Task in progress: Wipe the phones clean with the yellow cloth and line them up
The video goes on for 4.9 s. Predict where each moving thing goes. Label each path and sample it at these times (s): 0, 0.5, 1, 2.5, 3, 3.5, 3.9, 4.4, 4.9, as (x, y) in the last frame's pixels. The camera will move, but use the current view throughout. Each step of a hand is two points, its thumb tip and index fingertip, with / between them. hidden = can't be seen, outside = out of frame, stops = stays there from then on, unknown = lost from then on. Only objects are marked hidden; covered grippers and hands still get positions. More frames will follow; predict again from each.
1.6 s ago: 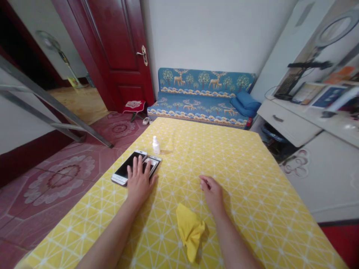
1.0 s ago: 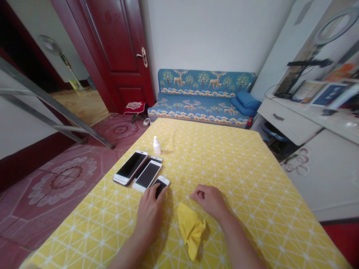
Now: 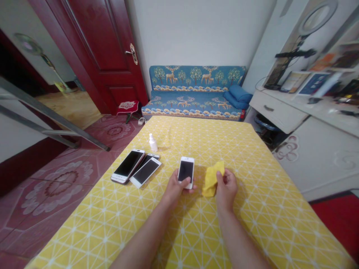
small white phone: (186, 172) (190, 165) (192, 166) (202, 174) (200, 182) (190, 171) (193, 179) (193, 189) (190, 183)
yellow cloth: (213, 179) (190, 175) (188, 176) (197, 174) (202, 171) (197, 173) (198, 175) (204, 182) (202, 186)
left hand: (193, 178)/(187, 174) (189, 174)/(191, 171) (190, 175)/(192, 173) (197, 183)/(201, 187) (199, 188)/(202, 173) (188, 174)/(190, 164) (191, 175)/(194, 174) (195, 182)/(196, 185) (188, 172)/(194, 193)
right hand: (219, 171)/(222, 169) (193, 185)/(187, 182) (192, 185)/(187, 186) (201, 183)/(192, 178) (207, 175)/(201, 165) (203, 178)/(195, 173) (203, 180)/(196, 174) (205, 175)/(203, 171) (200, 175)/(202, 166)

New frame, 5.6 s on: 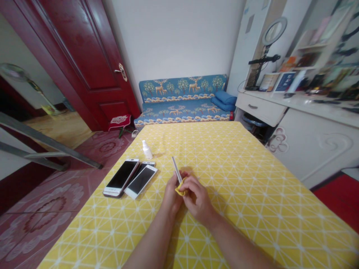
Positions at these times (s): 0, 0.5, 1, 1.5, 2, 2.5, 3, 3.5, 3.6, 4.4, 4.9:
small white phone: (177, 172) (189, 172) (211, 161) (216, 146) (218, 149) stops
medium white phone: (141, 180) (141, 180) (141, 180) (141, 180) (141, 180) (145, 176) (177, 182) (186, 177) (183, 177) (194, 192) (195, 197)
yellow cloth: (181, 191) (186, 216) (186, 216) (186, 216) (174, 226) (177, 202) (202, 181) (184, 185) (180, 190) (193, 177) (204, 193)
left hand: (178, 170)/(183, 173) (191, 177)/(190, 169) (196, 179)/(196, 172) (196, 177)/(198, 173) (168, 171)/(171, 165) (147, 183)/(142, 170) (180, 173)/(180, 173) (178, 171)/(191, 174) (177, 171)/(191, 175) (197, 182)/(200, 189) (196, 181)/(204, 192)
right hand: (185, 194)/(180, 193) (192, 186)/(186, 168) (210, 166)/(207, 159) (215, 148)/(216, 143) (183, 240)/(178, 227) (184, 201)/(181, 204) (203, 174)/(203, 178) (187, 191)/(181, 192) (181, 199)/(175, 200) (195, 189)/(186, 181) (203, 178)/(198, 167)

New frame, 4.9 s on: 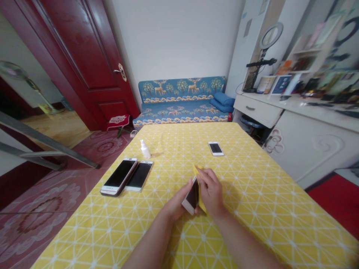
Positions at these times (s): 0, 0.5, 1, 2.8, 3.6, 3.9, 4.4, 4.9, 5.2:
medium white phone: (192, 195) (183, 176) (183, 177) (168, 177) (202, 164) (232, 146) (227, 149) stops
yellow cloth: (200, 191) (183, 182) (187, 181) (178, 190) (194, 206) (194, 206) (194, 206) (186, 208) (182, 190)
left hand: (193, 180)/(200, 191) (178, 172)/(191, 176) (177, 172)/(180, 175) (162, 168)/(175, 170) (192, 176)/(192, 168) (194, 178)/(197, 175) (193, 178)/(197, 176) (186, 174)/(188, 169) (170, 171)/(173, 168)
right hand: (200, 177)/(195, 166) (183, 193)/(176, 180) (192, 188)/(183, 179) (183, 198)/(175, 196) (208, 170)/(208, 167) (235, 149)/(236, 151) (236, 151)/(234, 150) (188, 219)/(182, 193) (187, 189)/(187, 192)

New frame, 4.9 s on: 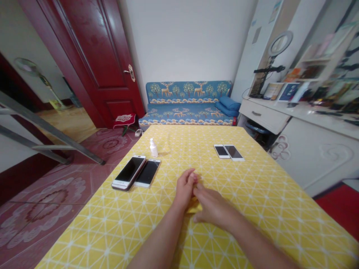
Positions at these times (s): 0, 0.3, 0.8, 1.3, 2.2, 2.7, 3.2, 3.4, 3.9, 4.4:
large slim white phone: (148, 173) (148, 173) (150, 169) (160, 171) (173, 166) (177, 167) (191, 169) (194, 172) (203, 186) (198, 168)
yellow cloth: (194, 206) (190, 189) (189, 185) (190, 183) (202, 184) (206, 178) (182, 187) (192, 174) (205, 168) (189, 179)
left hand: (194, 173)/(195, 169) (179, 170)/(182, 167) (159, 172)/(155, 165) (177, 178)/(174, 169) (181, 174)/(164, 160) (177, 168)/(185, 167) (183, 169)/(192, 181) (187, 171)/(197, 175) (193, 178)/(207, 190) (180, 170)/(199, 178)
right hand: (196, 217)/(189, 192) (194, 189)/(194, 191) (193, 187)/(195, 190) (193, 185)/(195, 189) (200, 175)/(202, 181) (209, 171)/(211, 178) (190, 188)/(179, 181) (200, 178)/(191, 171) (213, 174)/(205, 164) (194, 185)/(186, 181)

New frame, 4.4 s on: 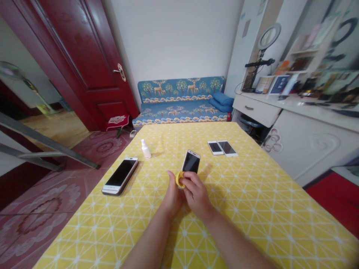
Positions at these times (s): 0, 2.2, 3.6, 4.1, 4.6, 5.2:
large slim white phone: (190, 167) (185, 170) (179, 167) (233, 149) (236, 148) (238, 148)
yellow cloth: (180, 179) (173, 186) (180, 194) stops
left hand: (171, 170)/(191, 177) (178, 171)/(189, 168) (173, 169)/(178, 161) (198, 185)/(197, 172) (197, 183)/(200, 177) (196, 182)/(200, 178)
right hand: (186, 184)/(177, 181) (181, 188)/(169, 180) (185, 180)/(185, 171) (236, 154)/(232, 156) unknown

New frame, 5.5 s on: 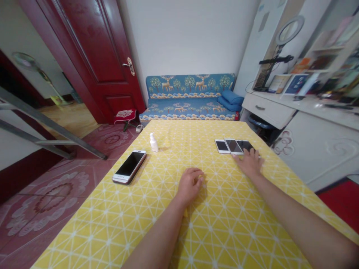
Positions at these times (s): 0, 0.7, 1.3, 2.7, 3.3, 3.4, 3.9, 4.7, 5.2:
left hand: (203, 178)/(207, 175) (182, 164)/(187, 162) (186, 163)/(188, 161) (188, 164)/(189, 161) stops
right hand: (235, 154)/(243, 149) (182, 211)/(184, 182) (182, 203)/(181, 181) (185, 200)/(181, 181) stops

